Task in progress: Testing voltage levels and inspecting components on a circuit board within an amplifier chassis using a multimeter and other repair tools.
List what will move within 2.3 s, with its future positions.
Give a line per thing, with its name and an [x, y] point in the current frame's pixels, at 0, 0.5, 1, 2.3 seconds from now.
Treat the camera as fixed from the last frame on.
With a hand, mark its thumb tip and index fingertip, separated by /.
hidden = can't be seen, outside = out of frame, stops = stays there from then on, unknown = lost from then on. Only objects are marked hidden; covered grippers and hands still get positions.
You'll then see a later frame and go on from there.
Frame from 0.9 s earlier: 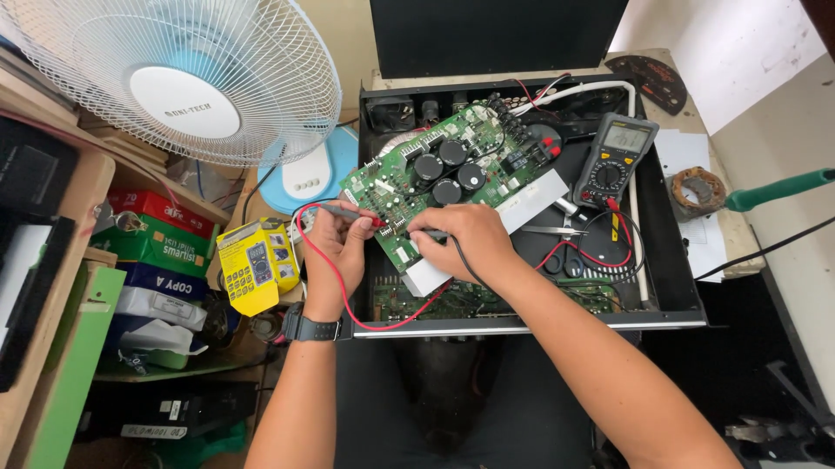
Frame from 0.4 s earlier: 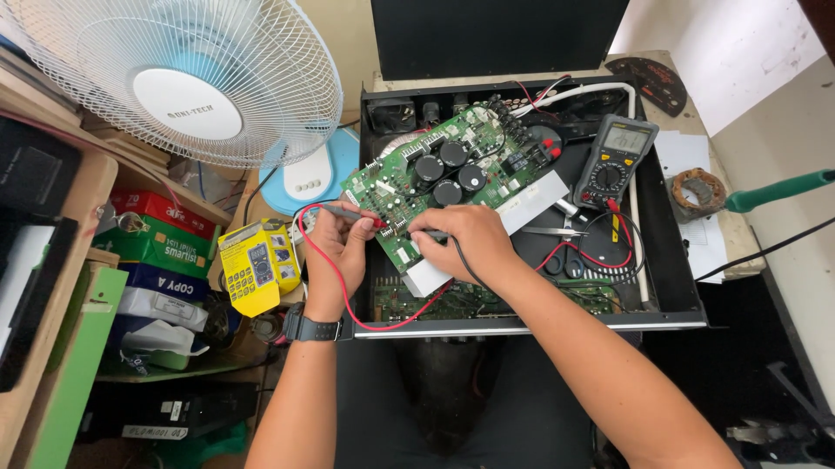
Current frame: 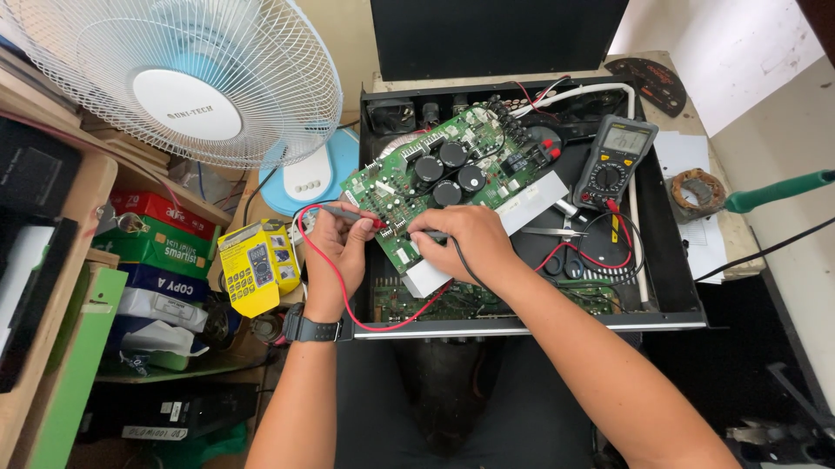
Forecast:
grey test probe with red lead: [352, 216] [352, 216] [351, 215] [518, 440]
grey test probe with black lead: [429, 234] [428, 235] [428, 234] [581, 407]
left hand: [365, 217]/[355, 210] [365, 217]/[355, 209] [364, 216]/[354, 208] outside/[495, 452]
right hand: [420, 234]/[409, 234] [420, 233]/[409, 233] [419, 235]/[409, 235] [607, 410]/[562, 391]

